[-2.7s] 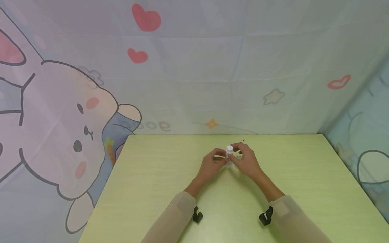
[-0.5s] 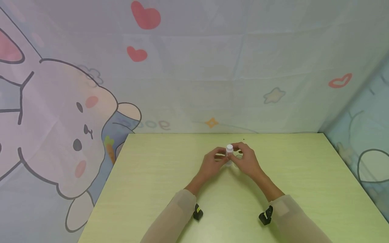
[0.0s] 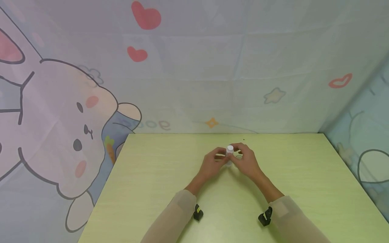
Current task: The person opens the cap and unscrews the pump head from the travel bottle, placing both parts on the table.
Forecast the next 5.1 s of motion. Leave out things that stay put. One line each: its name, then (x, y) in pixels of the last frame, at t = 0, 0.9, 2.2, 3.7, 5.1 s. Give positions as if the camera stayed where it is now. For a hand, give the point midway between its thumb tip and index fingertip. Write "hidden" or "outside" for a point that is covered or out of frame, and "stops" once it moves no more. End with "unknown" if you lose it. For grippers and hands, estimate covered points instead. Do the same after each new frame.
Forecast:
white pump head: (230, 150) (230, 149) (230, 147) (231, 144) (236, 142)
right hand: (225, 149) (225, 149) (226, 147) (227, 143) (232, 140)

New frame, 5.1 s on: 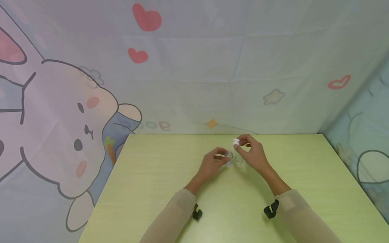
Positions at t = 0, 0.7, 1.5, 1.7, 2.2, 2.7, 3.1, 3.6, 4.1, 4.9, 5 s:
white pump head: (236, 142) (241, 144) (245, 145) (246, 146) (250, 148) (250, 153) (250, 157) (249, 159) stops
right hand: (232, 141) (236, 143) (242, 144) (242, 145) (245, 147) (246, 152) (246, 155) (246, 157) stops

